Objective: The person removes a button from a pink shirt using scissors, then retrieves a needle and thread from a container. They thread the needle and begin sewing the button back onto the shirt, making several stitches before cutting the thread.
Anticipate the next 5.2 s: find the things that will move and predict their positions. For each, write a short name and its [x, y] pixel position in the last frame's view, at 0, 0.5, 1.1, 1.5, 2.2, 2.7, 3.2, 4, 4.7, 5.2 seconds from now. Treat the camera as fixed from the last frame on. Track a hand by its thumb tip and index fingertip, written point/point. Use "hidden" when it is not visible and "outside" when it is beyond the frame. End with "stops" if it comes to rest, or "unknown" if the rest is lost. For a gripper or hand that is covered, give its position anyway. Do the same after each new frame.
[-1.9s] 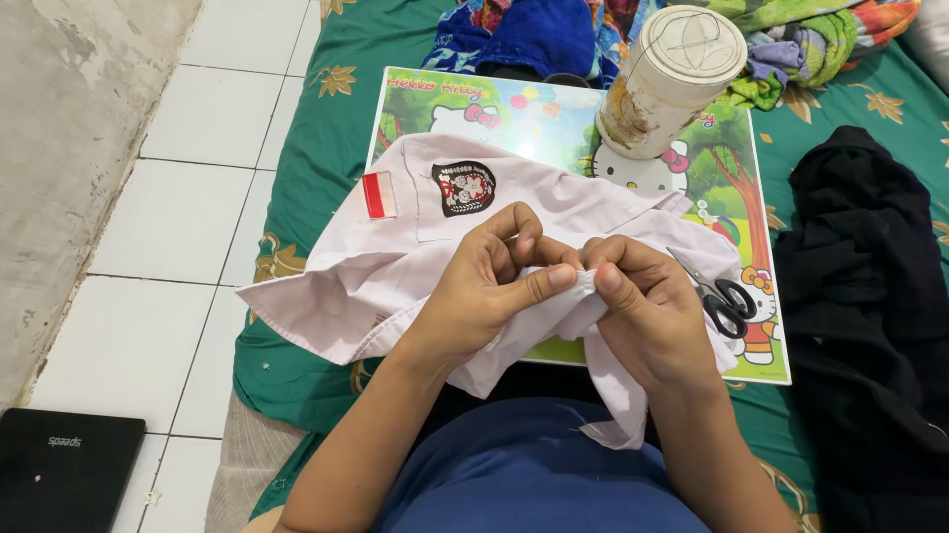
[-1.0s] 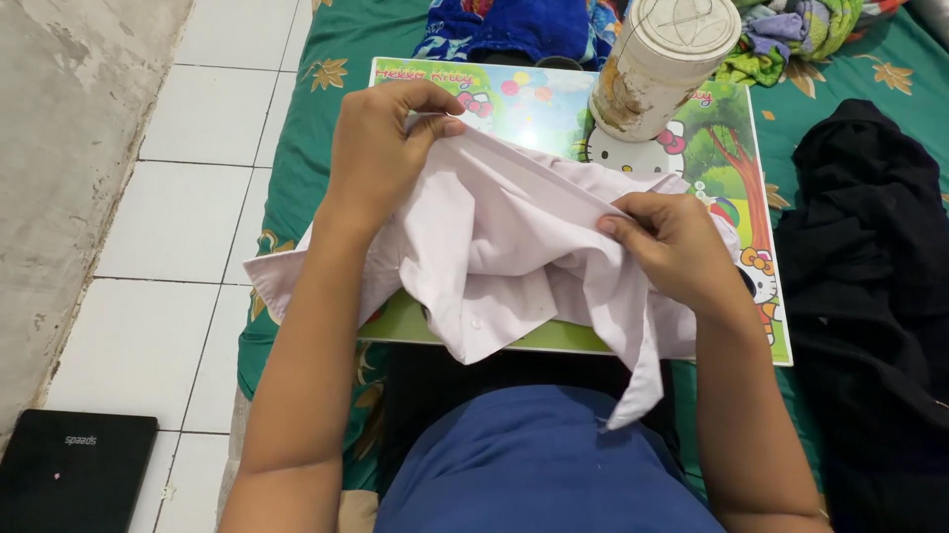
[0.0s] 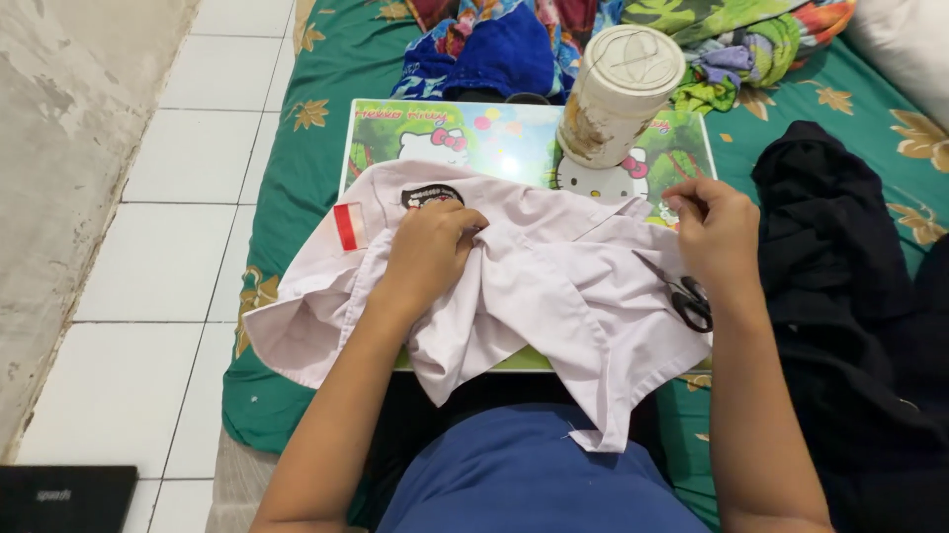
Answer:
cream cylindrical container: [607, 118] [607, 118] [606, 86] [605, 46] [591, 65] [567, 84] [555, 54] [575, 64] [579, 68] [581, 74]
round cream lid: [635, 62] [635, 62] [629, 23] outside [598, 25] [573, 38] [614, 2] [649, 99] [658, 52] [658, 52]
left hand: [471, 234]/[482, 225] [541, 173]/[540, 158] [600, 159]/[555, 58] [602, 136]/[565, 50] [566, 139]/[557, 57] [583, 169]/[522, 63] [549, 150]/[520, 61] [557, 172]/[552, 69] [566, 175]/[569, 74] [567, 177]/[571, 75]
right hand: [674, 202]/[670, 195] [669, 170]/[665, 173] [597, 107]/[611, 71] [626, 104]/[616, 80] [652, 137]/[651, 133] [523, 116]/[593, 46] [600, 109]/[607, 7] [637, 102]/[666, 84] [569, 152]/[562, 122] [556, 157]/[551, 137]

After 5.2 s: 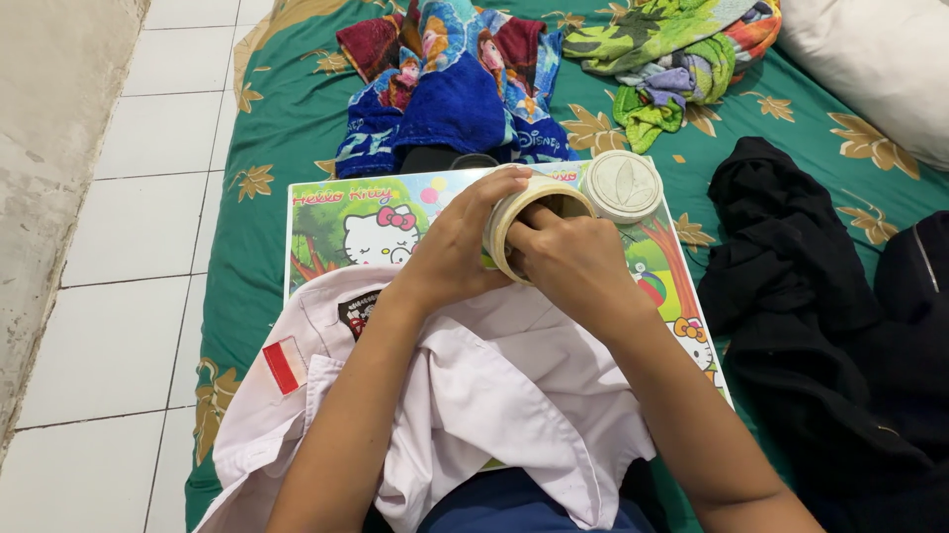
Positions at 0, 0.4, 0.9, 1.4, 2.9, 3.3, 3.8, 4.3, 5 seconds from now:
cream cylindrical container: [528, 225] [509, 200] [508, 194] stops
spool of white thread: hidden [626, 158] [669, 204] [631, 225] [623, 148] [646, 128] [599, 156] [625, 146] [651, 172]
sewing needle: hidden hidden hidden hidden [599, 144] [639, 93] [572, 137] hidden hidden
left hand: [532, 277]/[523, 179] [523, 255]/[480, 144] [534, 246]/[487, 131] [500, 186]/[489, 150] [532, 184]/[528, 179] [486, 164]/[489, 145] [533, 176]/[533, 164] [480, 151]/[474, 151] [515, 182]/[514, 161]
right hand: [517, 251]/[510, 230] [616, 156]/[601, 130] [649, 216]/[653, 208] [631, 230]/[640, 228] [601, 150]/[603, 150] [622, 109]/[623, 109] [564, 147]/[564, 146] [593, 142]/[595, 139] [659, 142]/[660, 143]

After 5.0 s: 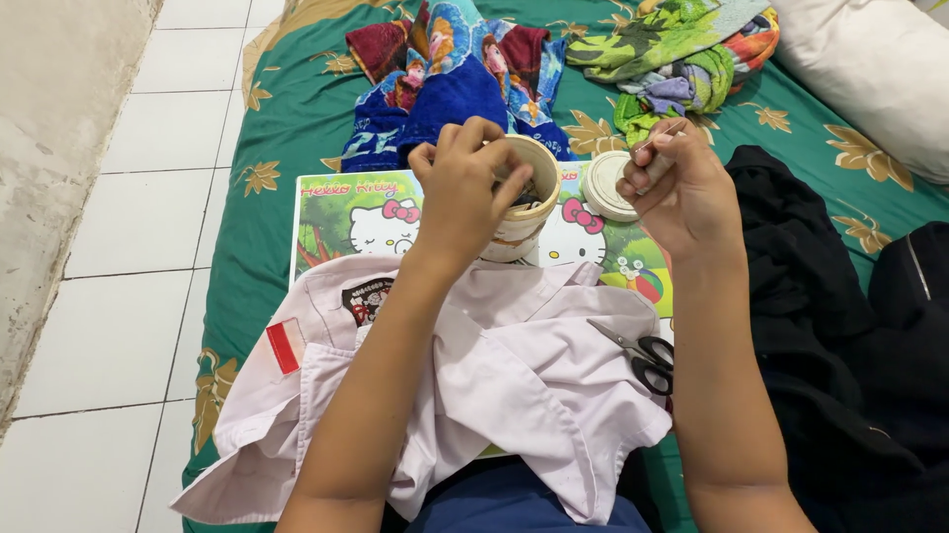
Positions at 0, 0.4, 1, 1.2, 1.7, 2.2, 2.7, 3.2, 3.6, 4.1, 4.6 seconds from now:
spool of white thread: [654, 167] [610, 181] [603, 195] [596, 208] [594, 243] [532, 332] stops
sewing needle: hidden hidden [524, 195] [529, 243] [526, 254] [523, 266] [520, 277] [523, 320] [528, 306] [533, 288] [538, 271]
left hand: [523, 174]/[522, 154] [576, 198]/[571, 178] [547, 241]/[548, 220] [555, 267]/[539, 231] [524, 283]/[513, 245] [509, 274]/[502, 230] [506, 304]/[510, 255] [509, 343]/[496, 290] [504, 326]/[497, 296] [523, 321]/[526, 305] [519, 292]/[523, 279]
right hand: [662, 139]/[663, 141] [585, 186]/[584, 182] [616, 155]/[597, 174] [619, 168]/[598, 183] [621, 212]/[598, 226] [538, 285]/[522, 256] [535, 302]/[534, 298] [540, 329]/[537, 324] [538, 321]/[538, 313] [559, 285]/[562, 283] [556, 279]/[557, 276]

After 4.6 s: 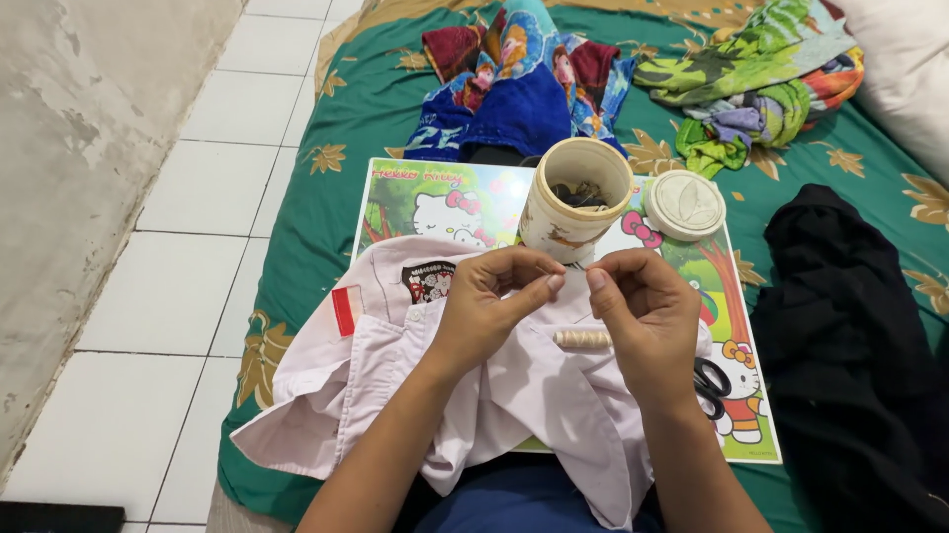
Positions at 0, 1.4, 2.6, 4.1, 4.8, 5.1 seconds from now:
sewing needle: [575, 266] [573, 278] [576, 280] [576, 286] hidden hidden
left hand: [555, 285]/[559, 273] [562, 298]/[563, 287] [567, 300]/[566, 290] [565, 306]/[569, 294] [566, 310]/[569, 293] [565, 315]/[570, 300]

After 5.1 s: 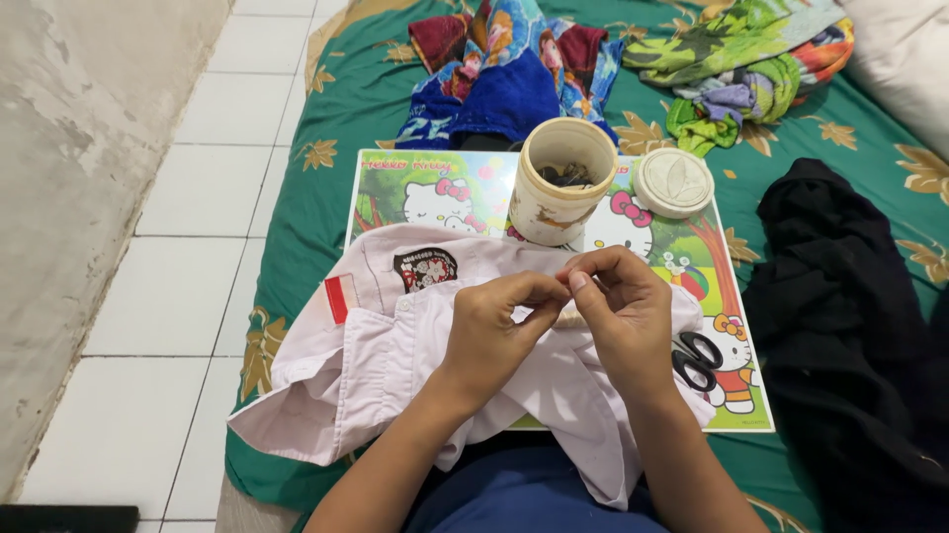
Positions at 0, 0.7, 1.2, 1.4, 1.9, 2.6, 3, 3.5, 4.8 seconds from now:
spool of white thread: [571, 318] [571, 318] [571, 318] [571, 318] [541, 331] [577, 316] [569, 317] [607, 403] [607, 403]
sewing needle: hidden hidden hidden hidden hidden [448, 180] [358, 133] [334, 172] hidden
left hand: [558, 305]/[562, 290] [533, 301]/[532, 280] [550, 267]/[546, 242] [553, 238]/[546, 215] [477, 175]/[462, 170] [422, 168]/[402, 175] [365, 149]/[341, 162] [341, 186]/[322, 193] [561, 315]/[548, 256]
right hand: [575, 278]/[575, 275] [608, 297]/[604, 295] [596, 303]/[595, 304] [582, 310]/[584, 316] [556, 347]/[554, 348] [592, 312]/[591, 310] [582, 327]/[581, 325] [645, 284]/[647, 283] [685, 275]/[679, 276]

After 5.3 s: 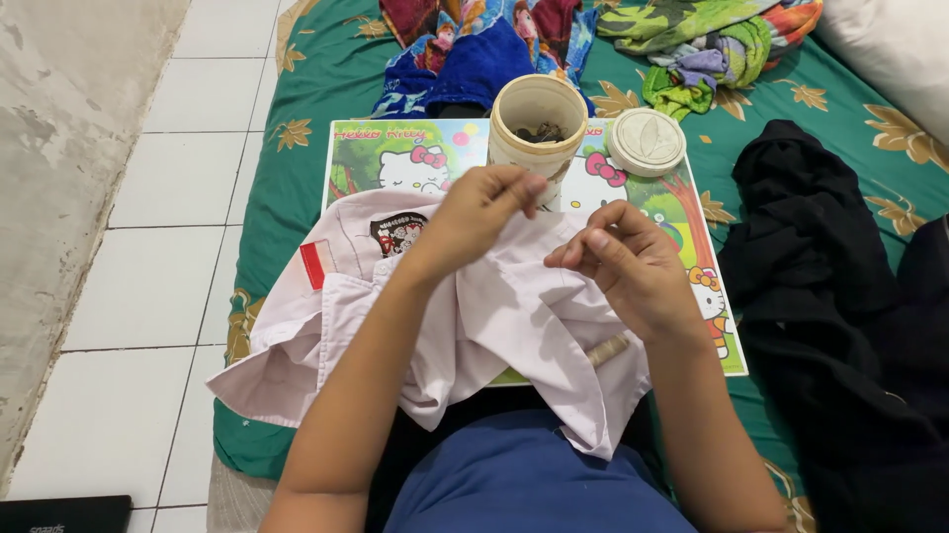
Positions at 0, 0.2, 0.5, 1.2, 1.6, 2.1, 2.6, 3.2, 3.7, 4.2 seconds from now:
black-handled scissors: [670, 322] [670, 322] [670, 322] hidden hidden [653, 275] [650, 276] [621, 285] [618, 280] [685, 268]
left hand: [538, 178]/[530, 212] [478, 141]/[468, 181] [438, 119]/[431, 161] [572, 299]/[562, 234] [562, 275]/[562, 266] [563, 265]/[559, 258] [565, 260]/[559, 257] [569, 267]/[566, 261] [565, 267]/[562, 262] [561, 262]/[560, 257]
right hand: [598, 236]/[592, 233] [589, 248]/[584, 250] [572, 263]/[568, 267] [601, 253]/[597, 259] [595, 264]/[592, 266] [649, 283]/[666, 274] [665, 312]/[679, 289] [635, 341]/[645, 278] [637, 324]/[650, 277] [701, 298]/[732, 298]

